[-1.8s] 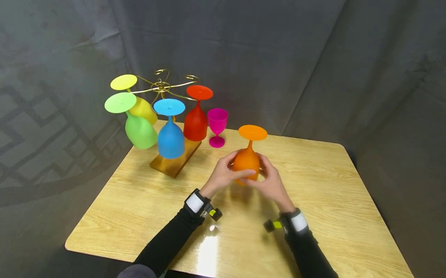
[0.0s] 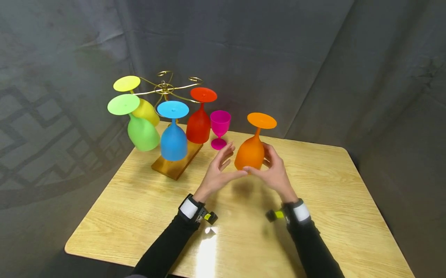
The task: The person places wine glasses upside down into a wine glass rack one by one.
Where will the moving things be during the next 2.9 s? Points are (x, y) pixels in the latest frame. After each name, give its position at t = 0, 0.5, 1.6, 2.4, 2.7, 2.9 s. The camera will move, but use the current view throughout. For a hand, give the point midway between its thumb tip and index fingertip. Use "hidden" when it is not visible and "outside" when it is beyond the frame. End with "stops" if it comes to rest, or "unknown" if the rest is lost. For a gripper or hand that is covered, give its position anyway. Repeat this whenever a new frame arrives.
orange wine glass: (253, 146) (251, 132) (242, 104) (225, 91) (217, 88) (213, 87)
left hand: (241, 156) (228, 164) (211, 167) (207, 168) stops
right hand: (254, 155) (252, 141) (244, 111) (227, 97) (219, 95) (215, 95)

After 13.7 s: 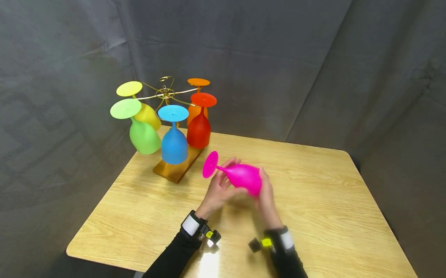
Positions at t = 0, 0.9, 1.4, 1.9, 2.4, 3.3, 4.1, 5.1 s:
pink wine glass: (237, 175) (227, 174) (231, 177) (232, 178) (234, 171) (221, 168) (181, 157) (96, 141)
left hand: (244, 173) (235, 173) (238, 178) (240, 182) (239, 175) (227, 172) (188, 162) (107, 143)
right hand: (260, 168) (266, 170) (248, 186) (241, 190) (240, 187) (248, 185) (279, 178) (292, 179)

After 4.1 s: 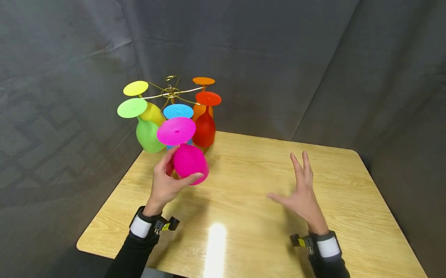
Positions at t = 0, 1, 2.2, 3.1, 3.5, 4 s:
pink wine glass: (186, 156) (103, 139) (102, 108) (114, 92) (119, 89) (127, 81)
left hand: (193, 161) (114, 142) (107, 107) (117, 94) (121, 92) (127, 88)
right hand: (284, 178) (298, 179) (308, 182) (308, 185) stops

